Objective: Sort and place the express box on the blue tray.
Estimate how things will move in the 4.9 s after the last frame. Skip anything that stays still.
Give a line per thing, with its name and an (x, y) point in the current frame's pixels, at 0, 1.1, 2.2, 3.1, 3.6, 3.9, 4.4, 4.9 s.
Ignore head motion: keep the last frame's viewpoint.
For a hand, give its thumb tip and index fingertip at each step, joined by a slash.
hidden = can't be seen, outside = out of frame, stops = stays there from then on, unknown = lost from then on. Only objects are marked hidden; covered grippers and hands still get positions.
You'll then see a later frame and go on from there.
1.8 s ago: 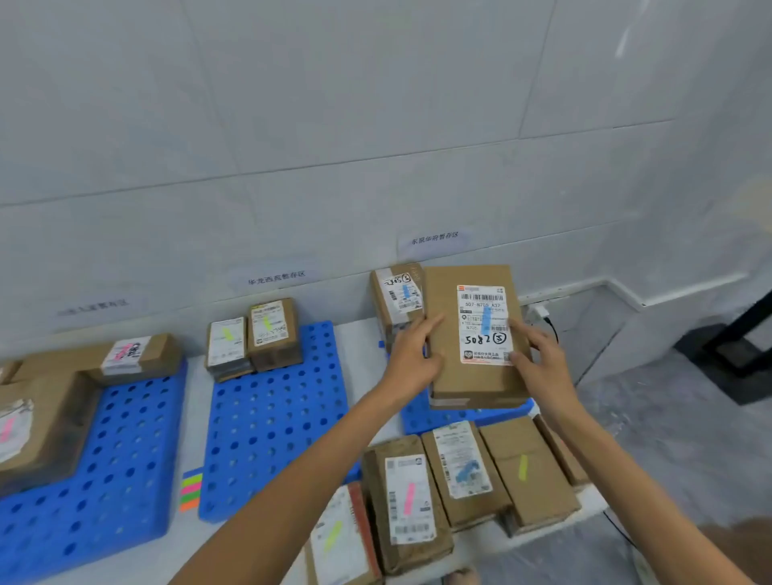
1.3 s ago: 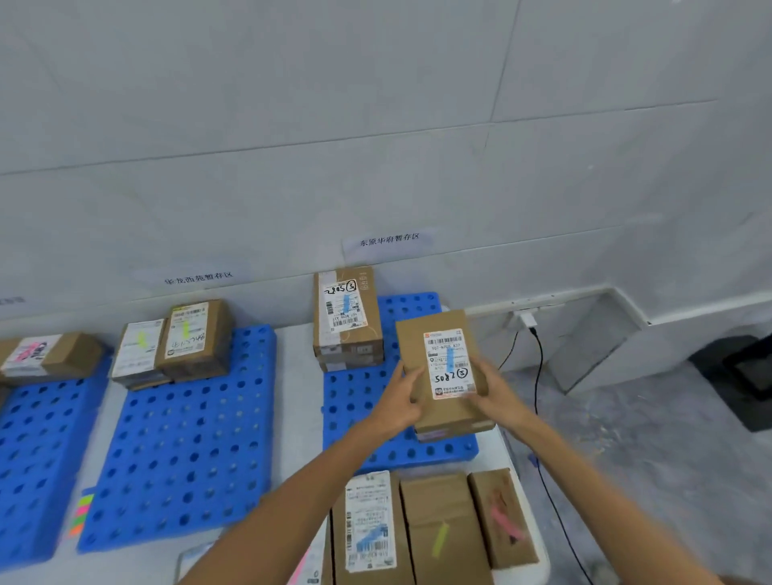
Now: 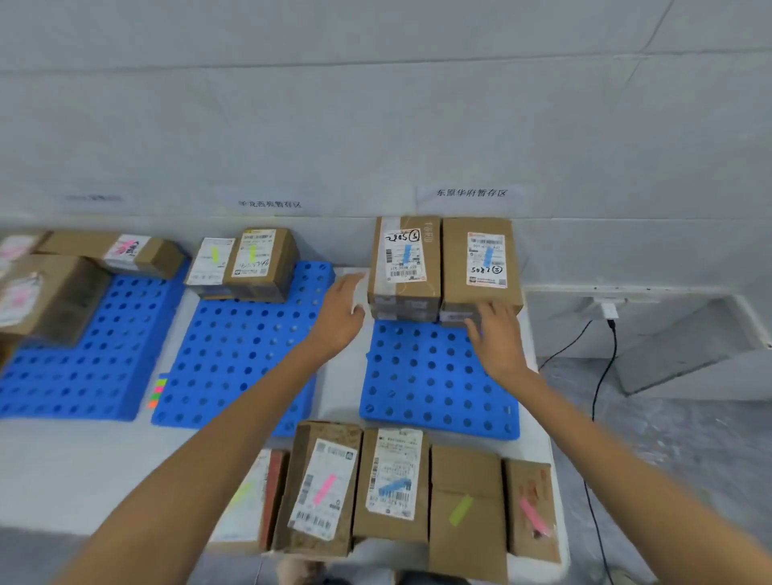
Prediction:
small box with orange edge and yellow tab: (246, 501) (252, 500) (278, 344) (290, 268) (284, 268) stops
worn taped box with white label and pink tab: (321, 487) (321, 487) (321, 487) (321, 487) (321, 487) (318, 501) (314, 503) (266, 421)
left hand: (356, 304)/(359, 272) (164, 536)/(193, 502) (218, 364)/(241, 339) (184, 313)/(190, 278) (215, 392)/(234, 370) (245, 495)/(267, 464) (234, 522)/(263, 486) (172, 448)/(192, 418)
right hand: (470, 319)/(471, 303) (212, 525)/(219, 500) (234, 374)/(243, 343) (296, 300)/(288, 265) (311, 397)/(307, 385) (319, 498)/(325, 476) (304, 506)/(305, 474) (242, 435)/(238, 407)

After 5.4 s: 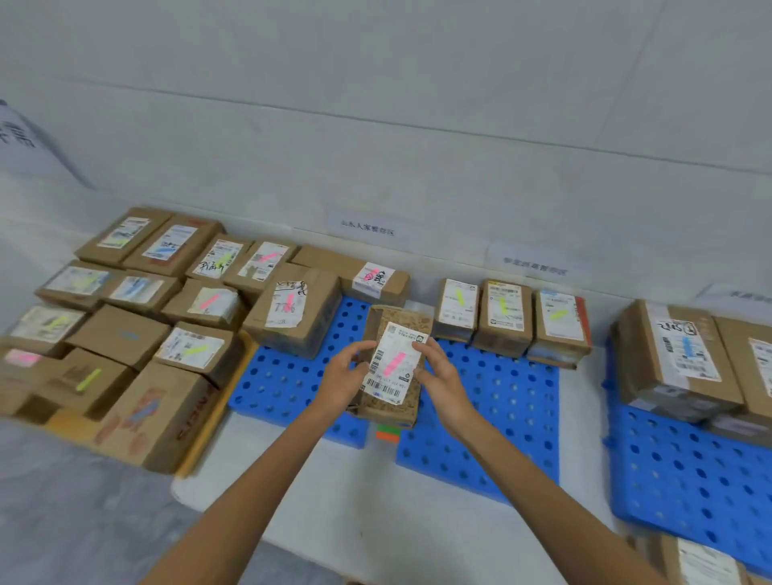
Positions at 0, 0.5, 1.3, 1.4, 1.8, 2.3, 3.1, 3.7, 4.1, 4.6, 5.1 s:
worn taped box with white label and pink tab: (392, 364) (359, 344) (332, 311) stops
medium box with white label and diagonal blue tab: (702, 562) (702, 562) (702, 562) (702, 562) (702, 562) outside (651, 481) (653, 436) (655, 424) (677, 442) (677, 442)
left hand: (364, 361)/(377, 343) (286, 317)/(295, 294) (311, 323)/(323, 307) (341, 330)/(354, 316) (528, 443)/(539, 432) outside/(649, 578) (642, 496)/(640, 467) (639, 473)/(647, 431) (637, 451)/(643, 410) (725, 578)/(733, 535) outside
right hand: (415, 370)/(411, 344) (358, 360)/(363, 320) (375, 345)/(374, 334) (402, 357)/(397, 351) (637, 472)/(623, 467) outside (700, 513)/(688, 481) (694, 484)/(697, 437) (698, 467)/(693, 424) outside outside

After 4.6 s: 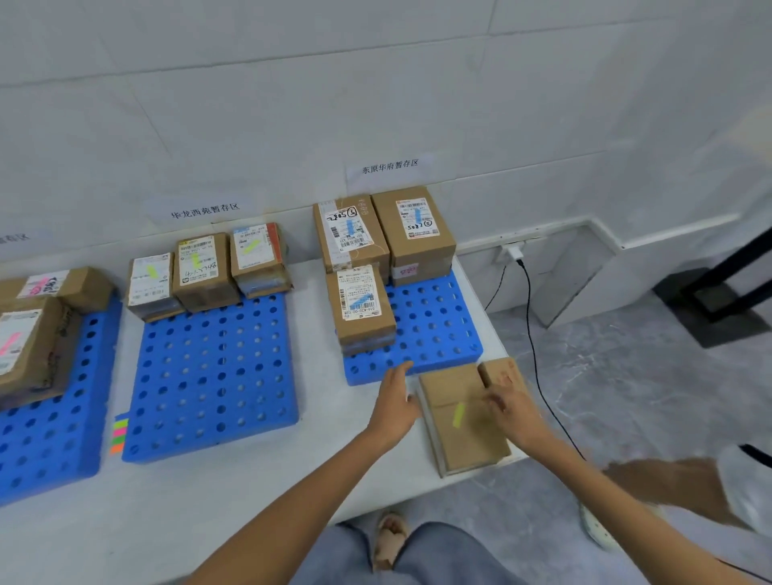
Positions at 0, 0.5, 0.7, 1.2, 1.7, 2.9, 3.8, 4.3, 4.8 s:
plain cardboard box with yellow tab: (462, 417) (458, 433) (437, 424) (288, 387) (174, 364) (160, 338) stops
small narrow cardboard box with pink tab: (504, 376) (504, 376) (504, 376) (504, 376) (504, 376) (504, 376) (491, 400) (436, 337) (222, 339)
left hand: (408, 396)/(411, 361) (433, 454)/(444, 417) (409, 441)/(419, 412) (243, 407)/(260, 387) (128, 398)/(143, 363) (209, 335)/(223, 311) (513, 412)/(508, 391) (438, 341)/(435, 318) (184, 355)/(164, 337)
right hand: (494, 400)/(488, 406) (492, 453)/(488, 429) (474, 446)/(465, 421) (315, 410)/(308, 387) (181, 389)/(192, 359) (260, 343)/(237, 335) (523, 405)/(513, 389) (471, 343)/(467, 313) (224, 359)/(216, 313)

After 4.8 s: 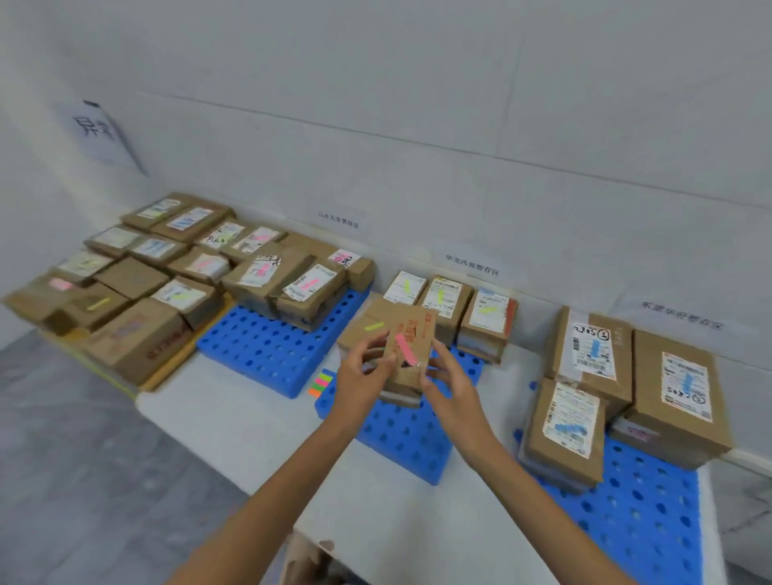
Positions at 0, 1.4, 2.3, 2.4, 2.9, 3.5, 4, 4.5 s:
small narrow cardboard box with pink tab: (408, 353) (326, 274) stops
red-printed cardboard box with blue tab: (135, 338) (135, 338) (135, 338) (135, 338) (139, 334) (134, 302) (200, 242) (347, 276)
left hand: (396, 353)/(390, 331) (292, 276)/(304, 269) (139, 305)/(152, 299) (118, 306)/(130, 299) (94, 322)/(95, 311) (79, 288)/(88, 275) (159, 237)/(165, 209) (317, 271)/(327, 237)
right hand: (420, 375)/(433, 337) (317, 280)/(322, 257) (226, 311)/(216, 307) (213, 305)/(203, 301) (120, 324)/(135, 307) (125, 298)/(133, 279) (197, 254)/(191, 221) (347, 295)/(370, 269)

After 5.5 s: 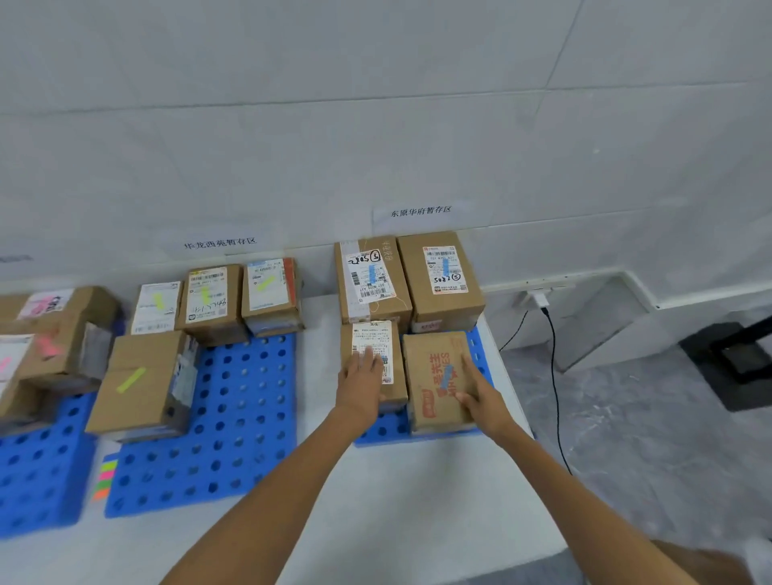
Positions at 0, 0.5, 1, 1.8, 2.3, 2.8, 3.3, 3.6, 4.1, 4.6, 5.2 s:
red-printed cardboard box with blue tab: (440, 381) (447, 369) hidden hidden hidden (394, 365) (394, 365) (394, 365) hidden hidden hidden
small box with wide white label and yellow tab: outside outside outside outside outside (11, 432) (239, 367) (251, 366) (245, 370) (246, 356) (246, 356)
left hand: (377, 390)/(375, 348) (354, 385)/(365, 361) outside outside outside outside (111, 430)/(125, 392) (123, 431)/(143, 386) (87, 420)/(83, 375) outside outside
right hand: (463, 395)/(468, 354) (423, 370)/(431, 352) (44, 403)/(25, 412) outside outside outside (197, 380)/(231, 375) (224, 377)/(254, 371) (186, 362)/(199, 348) outside outside

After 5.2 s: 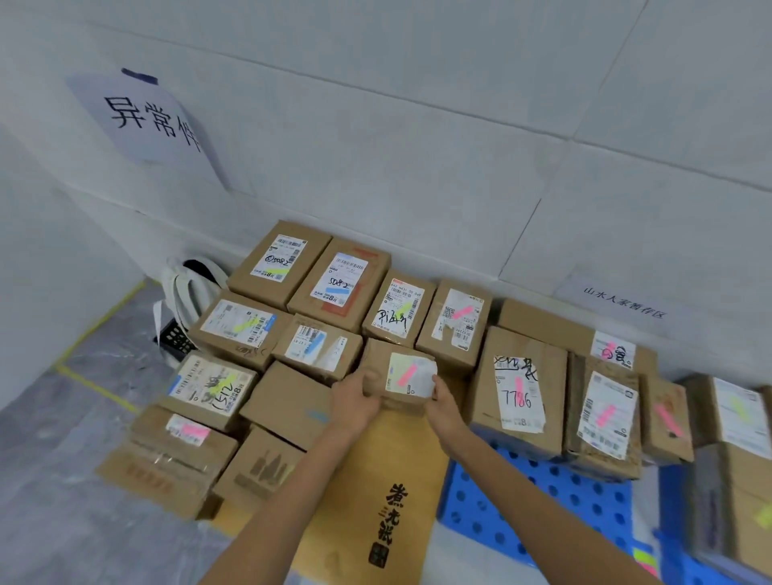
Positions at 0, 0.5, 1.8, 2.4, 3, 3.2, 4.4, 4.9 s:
small box with pale label and pink tab: (399, 375) (424, 357) (494, 497) stops
plain flat cardboard box with blue tab: (291, 404) (291, 404) (291, 404) (291, 404) (315, 411) (324, 404) outside outside
left hand: (380, 396)/(380, 383) (383, 358)/(371, 353) (465, 510)/(463, 487) (335, 410)/(340, 398) (266, 424)/(268, 397) (258, 406)/(248, 389) outside outside
right hand: (425, 397)/(427, 377) (474, 375)/(481, 347) (519, 510)/(536, 484) (442, 473)/(433, 447) (339, 445)/(339, 433) (367, 425)/(367, 415) outside outside

